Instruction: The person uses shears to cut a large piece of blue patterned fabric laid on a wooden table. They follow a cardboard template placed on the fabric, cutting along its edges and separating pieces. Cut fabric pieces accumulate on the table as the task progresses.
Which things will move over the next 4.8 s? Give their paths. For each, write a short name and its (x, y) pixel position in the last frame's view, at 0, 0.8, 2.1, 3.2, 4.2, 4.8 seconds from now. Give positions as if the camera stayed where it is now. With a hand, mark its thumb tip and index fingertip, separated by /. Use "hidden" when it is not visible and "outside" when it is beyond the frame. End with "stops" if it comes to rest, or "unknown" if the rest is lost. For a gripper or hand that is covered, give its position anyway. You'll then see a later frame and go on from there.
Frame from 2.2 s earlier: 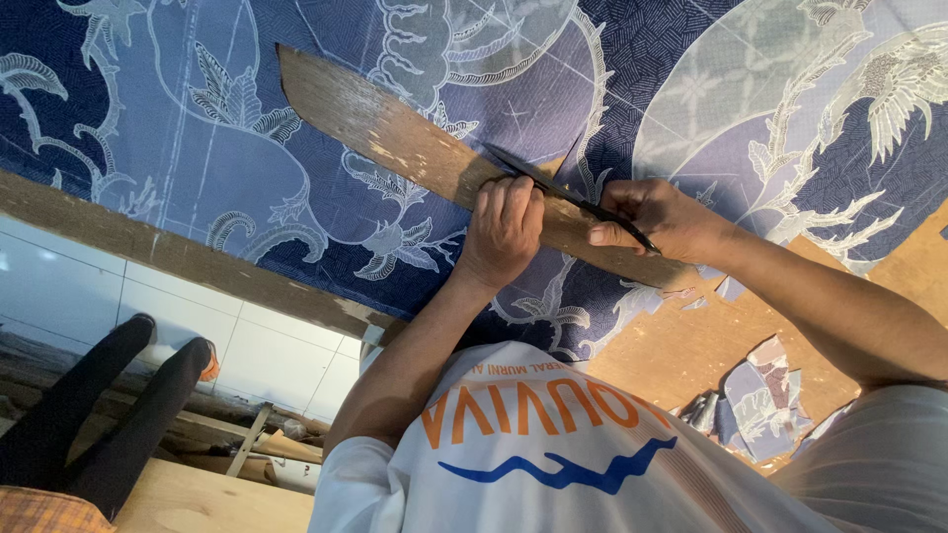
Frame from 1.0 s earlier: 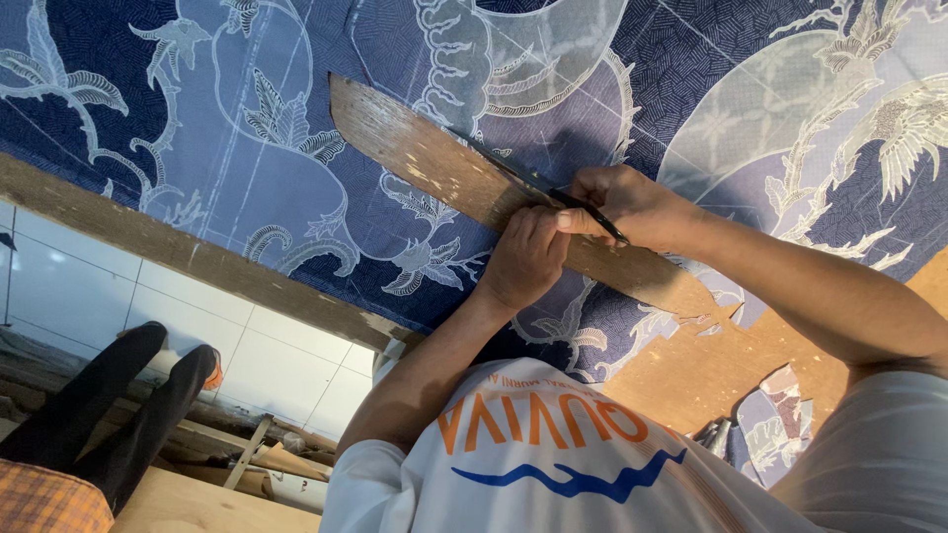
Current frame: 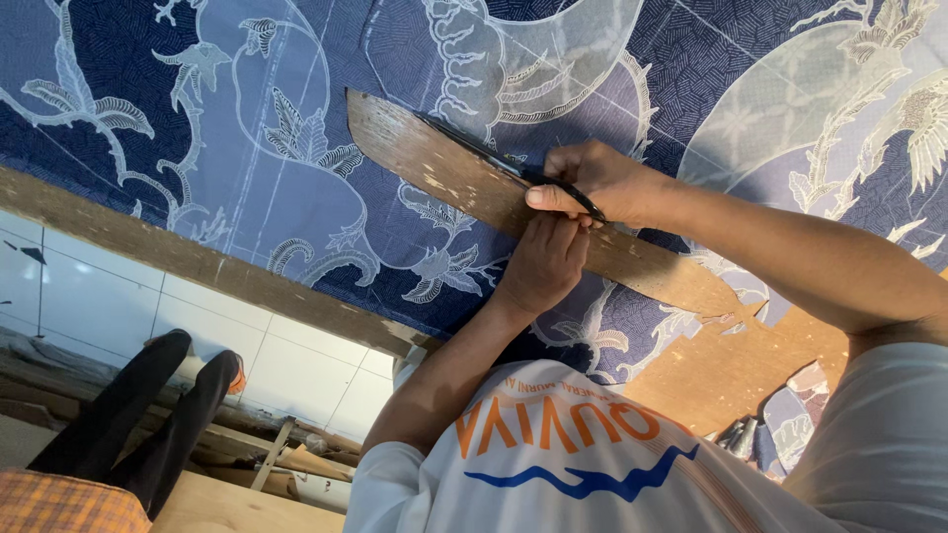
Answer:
black metal shears: (511, 167) (474, 149) (691, 398) (670, 328) (677, 302) (699, 286)
left hand: (586, 237)/(581, 218) (581, 242)/(578, 224) (679, 306)/(680, 287) (693, 272)/(712, 261) (703, 277)/(719, 266) (701, 277)/(719, 263)
right hand: (530, 197)/(555, 203) (489, 199)/(530, 187) (677, 439)/(671, 435) (661, 360)/(644, 361) (668, 328)/(652, 332) (689, 317)/(668, 321)

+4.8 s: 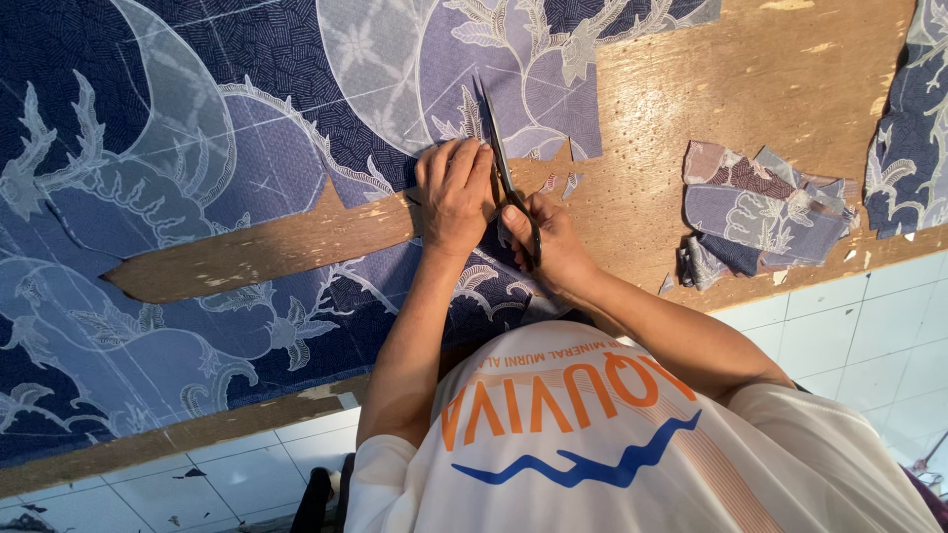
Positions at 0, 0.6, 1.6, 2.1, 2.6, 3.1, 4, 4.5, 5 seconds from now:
black metal shears: (502, 175) (507, 179) (555, 150) (556, 154) (539, 150) (517, 150) (508, 168) (693, 153) (693, 105)
left hand: (488, 169)/(485, 146) (488, 169)/(486, 147) (484, 166)/(480, 148) (483, 163)/(480, 149) (486, 163)/(481, 148) (487, 164)/(482, 152) (461, 171)/(461, 168) (545, 170)/(543, 142) (618, 126)/(617, 106)
right hand: (508, 211)/(516, 223) (516, 217)/(523, 231) (600, 177)/(603, 165) (592, 189)/(614, 171) (574, 183)/(584, 166) (550, 183)/(568, 168) (543, 203)/(563, 187) (725, 200)/(724, 198) (731, 141)/(709, 121)

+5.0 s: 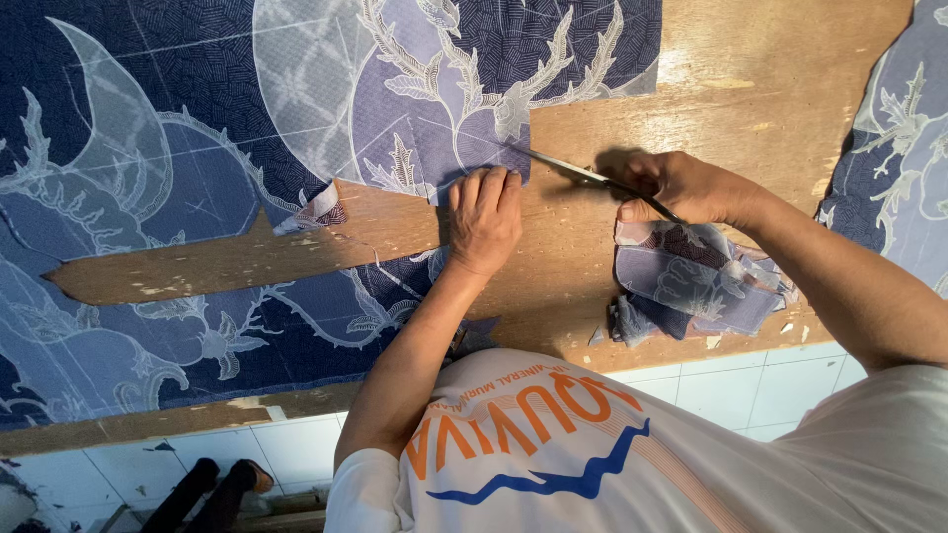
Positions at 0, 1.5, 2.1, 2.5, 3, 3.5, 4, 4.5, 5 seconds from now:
black metal shears: (595, 176) (533, 145) (510, 136) (503, 128) (494, 90) (457, 44) (459, 36) (447, 55) (412, 71)
left hand: (516, 191)/(515, 172) (516, 185)/(512, 166) (519, 181)/(513, 161) (522, 184)/(515, 161) (457, 156)/(424, 124) (452, 148)/(424, 115) stops
right hand: (620, 219)/(618, 190) (559, 187)/(572, 172) (539, 174)/(558, 166) (530, 171)/(552, 153) (534, 118)/(554, 105) (500, 54)/(516, 6) (515, 38)/outside (498, 56)/(505, 24) (458, 77)/(471, 42)

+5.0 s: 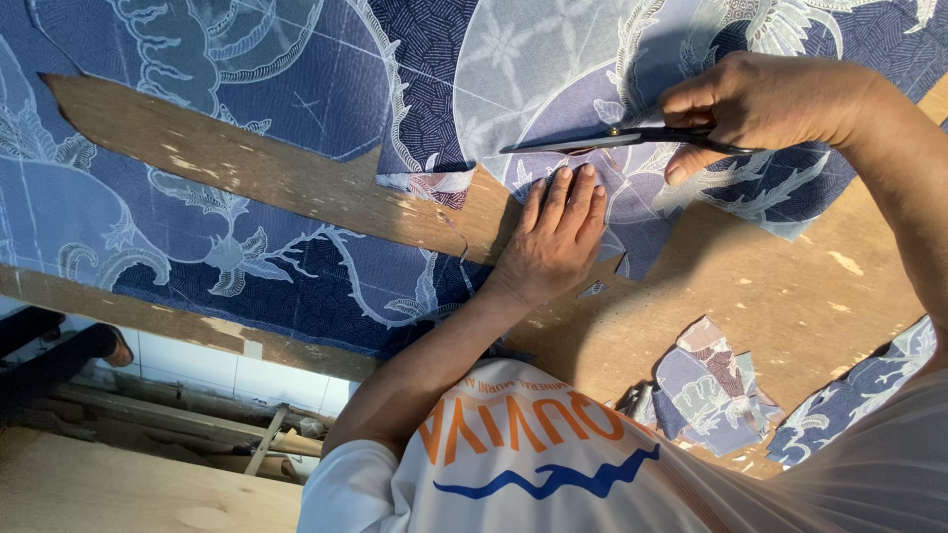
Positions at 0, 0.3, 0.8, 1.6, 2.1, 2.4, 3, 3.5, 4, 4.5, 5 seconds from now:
black metal shears: (612, 138) (589, 141) (581, 141) (659, 318) (611, 306) (598, 299) (578, 276) (571, 269) (568, 265) (568, 269) (580, 312)
notched lavender fabric offcut: hidden hidden hidden (634, 251) (644, 241) (638, 224) (626, 216) (626, 215) (628, 212) (628, 210) (588, 183)
left hand: (600, 229)/(599, 189) (598, 232)/(598, 189) (601, 231)/(601, 189) (564, 246)/(561, 209) (575, 201)/(576, 187) (571, 168)/(559, 167) (561, 159)/(550, 160) (551, 159)/(539, 158) (554, 163)/(544, 171) (554, 167)/(543, 175) (476, 172)/(468, 182)
right hand: (664, 185)/(686, 153) (642, 192)/(648, 147) (632, 190)/(643, 143) (663, 365)/(664, 364) (607, 359)/(611, 354) (598, 348)/(592, 332) (581, 323)/(570, 312) (572, 321)/(566, 313) (560, 314)/(564, 307) (562, 316)/(565, 317) (582, 360)/(575, 354)

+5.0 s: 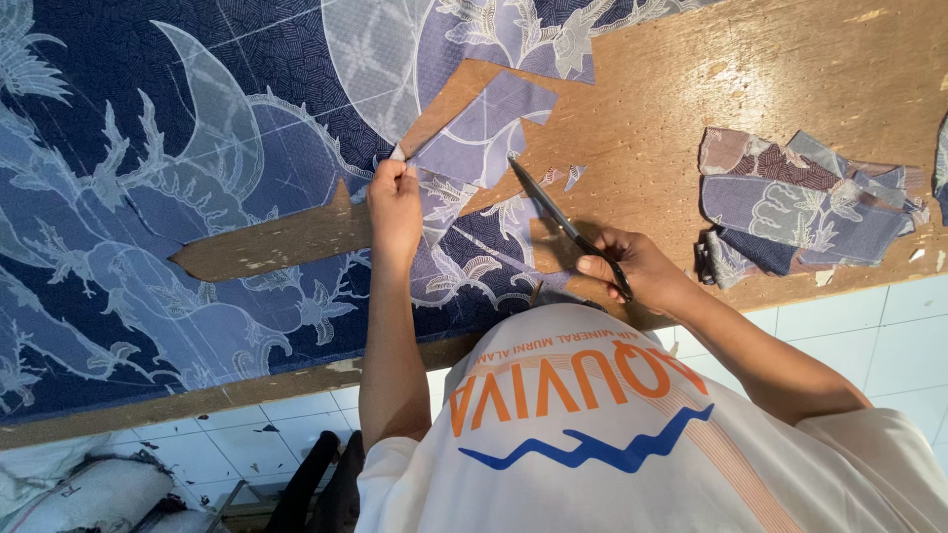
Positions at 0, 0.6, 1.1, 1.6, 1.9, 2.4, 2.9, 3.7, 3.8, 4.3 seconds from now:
black metal shears: (563, 222) (547, 256) (524, 231) (519, 226) (516, 227) (508, 219) (499, 205) (500, 199) (512, 207) (558, 196)
notched lavender fabric offcut: (504, 116) (473, 140) (465, 117) (465, 115) (465, 115) (465, 115) (465, 115) (477, 118) (478, 113) (484, 107)
small blue-purple fabric piece with thin tail: (440, 175) (445, 179) (438, 146) (437, 149) (437, 146) (438, 148) (438, 149) (444, 158) (444, 163) (450, 153)
left hand: (411, 169)/(413, 180) (462, 217)/(452, 183) (476, 206)/(452, 163) (475, 209)/(454, 165) (475, 208)/(454, 167) (475, 208)/(454, 166) (476, 210)/(457, 168) (480, 214)/(460, 177) (489, 211)/(469, 179) (490, 192)/(471, 157)
right hand: (582, 262)/(593, 263) (564, 292)/(568, 284) (528, 280)/(548, 265) (528, 278)/(555, 273) (526, 279)/(550, 269) (518, 269)/(546, 263) (508, 252)/(531, 248) (511, 245)/(539, 236) (523, 248)/(545, 240) (580, 239)/(608, 239)

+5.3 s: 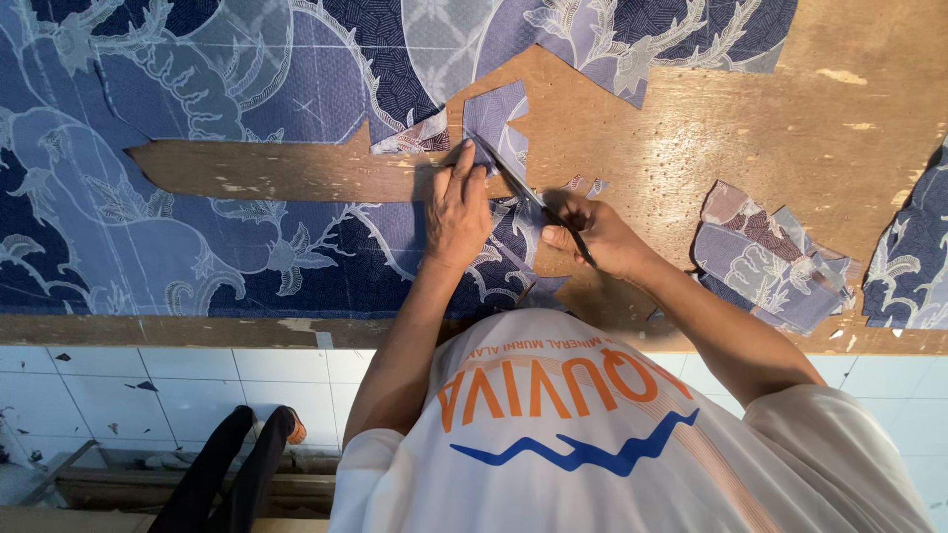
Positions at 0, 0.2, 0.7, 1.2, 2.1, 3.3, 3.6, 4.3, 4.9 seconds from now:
black metal shears: (529, 195) (522, 188) (517, 181) (523, 183) (632, 209) (661, 220) (661, 220) (661, 220) (657, 199)
small blue-purple fabric piece with thin tail: (478, 157) (476, 155) (476, 155) (479, 157) (498, 192) (717, 309) (857, 328) (858, 284) (858, 284)
left hand: (482, 185)/(479, 168) (482, 184)/(480, 171) (484, 186)/(482, 172) (488, 185)/(483, 172) (484, 207)/(478, 176) (599, 282)/(620, 254) (536, 274)/(538, 247) (529, 258)/(533, 238) (482, 106)/(435, 56)
right hand: (542, 232)/(553, 224) (537, 231)/(544, 205) (533, 224)/(542, 207) (540, 230)/(543, 195) (616, 278)/(647, 258) (710, 311)/(720, 301) (838, 340)/(919, 356) (641, 304)/(644, 302) (631, 258)/(647, 238)

